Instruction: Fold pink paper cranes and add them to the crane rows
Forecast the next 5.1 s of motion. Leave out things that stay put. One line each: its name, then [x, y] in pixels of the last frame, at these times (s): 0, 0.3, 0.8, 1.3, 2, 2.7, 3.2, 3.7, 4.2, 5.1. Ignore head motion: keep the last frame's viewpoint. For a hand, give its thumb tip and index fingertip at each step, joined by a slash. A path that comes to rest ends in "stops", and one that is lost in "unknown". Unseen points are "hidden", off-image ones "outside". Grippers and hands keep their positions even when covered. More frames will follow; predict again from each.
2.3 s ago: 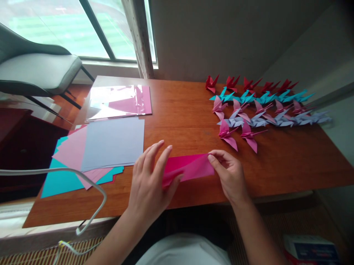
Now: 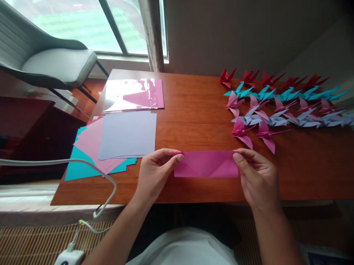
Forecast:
pink origami paper sheet: [206, 164] [206, 164] [205, 164] [203, 161] [196, 150] [192, 146] stops
left hand: [184, 155]/[182, 155] [184, 156]/[182, 155] [184, 155]/[182, 156] [182, 152]/[180, 152] [178, 138]/[174, 139] [174, 137]/[173, 140] [174, 138]/[179, 137] [181, 141]/[184, 146] [185, 147]/[190, 144] [190, 155]/[191, 141]
right hand: [234, 154]/[236, 152] [233, 154]/[236, 151] [232, 155]/[234, 152] [228, 152]/[228, 150] [218, 138]/[217, 140] [211, 138]/[209, 140] [211, 137]/[206, 137] [195, 138]/[199, 140] [196, 143]/[192, 143] [223, 156]/[218, 145]

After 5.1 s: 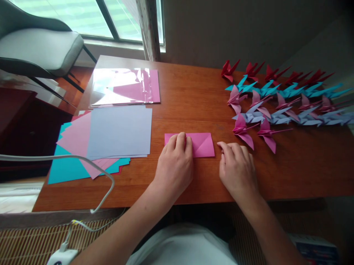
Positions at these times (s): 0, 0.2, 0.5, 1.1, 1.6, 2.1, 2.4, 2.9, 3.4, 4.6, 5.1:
pink origami paper sheet: [192, 145] [192, 145] [191, 142] [189, 145] [192, 133] [196, 120] [184, 111] [201, 116] [206, 112] [199, 109] [189, 121]
left hand: [188, 155]/[189, 139] [188, 154]/[189, 140] [188, 154]/[190, 139] [159, 163]/[172, 144] [186, 142]/[191, 139] [194, 117]/[192, 120] [177, 108]/[178, 113] [193, 105]/[191, 110] [194, 104]/[189, 116] [190, 122]/[187, 105] [194, 120]/[195, 122]
right hand: [222, 155]/[217, 144] [221, 158]/[212, 145] [201, 165]/[191, 148] [197, 162]/[191, 148] [201, 142]/[197, 143] [201, 115]/[197, 119] [227, 106]/[222, 109] [218, 103]/[219, 97] [217, 104]/[217, 115] [206, 111]/[207, 123] [193, 125]/[195, 132]

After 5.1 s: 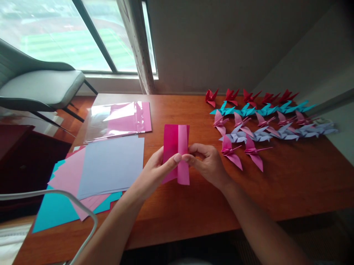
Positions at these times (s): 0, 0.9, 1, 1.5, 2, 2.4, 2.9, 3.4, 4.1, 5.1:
pink origami paper sheet: [178, 152] [176, 157] [177, 158] [178, 158] [177, 156] [179, 152] [177, 145] [175, 150] [180, 158] [180, 159]
left hand: [181, 154]/[184, 152] [163, 156]/[165, 156] [162, 157]/[164, 156] [164, 158]/[166, 153] [159, 153]/[153, 136] [156, 157]/[159, 141] [162, 157]/[164, 155] [160, 152]/[152, 136] [168, 157]/[167, 157] [166, 156]/[165, 155]
right hand: [180, 158]/[185, 161] [197, 151]/[197, 153] [197, 152]/[198, 152] [201, 151]/[199, 143] [204, 158]/[197, 154] [199, 155]/[199, 152] [199, 153]/[200, 158] [195, 156]/[202, 139] [200, 149]/[201, 146] [202, 148]/[203, 150]

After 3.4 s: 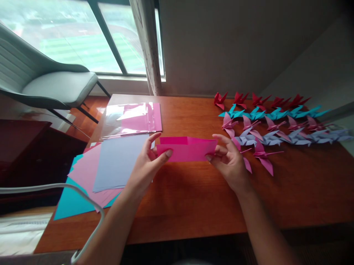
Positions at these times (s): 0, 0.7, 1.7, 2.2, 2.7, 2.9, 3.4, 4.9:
pink origami paper sheet: [187, 149] [191, 157] stops
left hand: [174, 150]/[165, 135] [180, 155]/[178, 155] [179, 154]/[177, 154] [175, 152]/[173, 152] [174, 151]/[172, 151] [173, 152]/[172, 152] [173, 151]/[172, 152] [173, 151]/[170, 149]
right hand: [206, 156]/[212, 140] [211, 149]/[212, 147] [213, 149]/[213, 151] [215, 150]/[216, 151] [215, 150]/[218, 149] [215, 150]/[218, 149] [215, 150]/[218, 148] [214, 149]/[215, 150]

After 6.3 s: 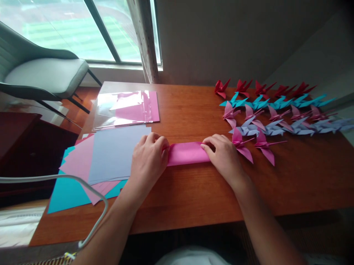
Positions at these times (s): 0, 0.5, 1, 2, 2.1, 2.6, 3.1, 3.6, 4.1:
left hand: [167, 147]/[168, 148] [171, 150]/[180, 152] [178, 151]/[182, 155] [182, 162]/[185, 153] [182, 162]/[186, 154] [182, 160]/[185, 152] [159, 166]/[173, 151] [197, 187]/[190, 160] [205, 200]/[194, 162]
right hand: [203, 145]/[203, 147] [195, 145]/[189, 149] [188, 147]/[187, 152] [220, 163]/[217, 166] [216, 163]/[211, 163] [192, 157]/[187, 148] [192, 157]/[187, 149] [193, 159]/[189, 149] [213, 154]/[208, 144]

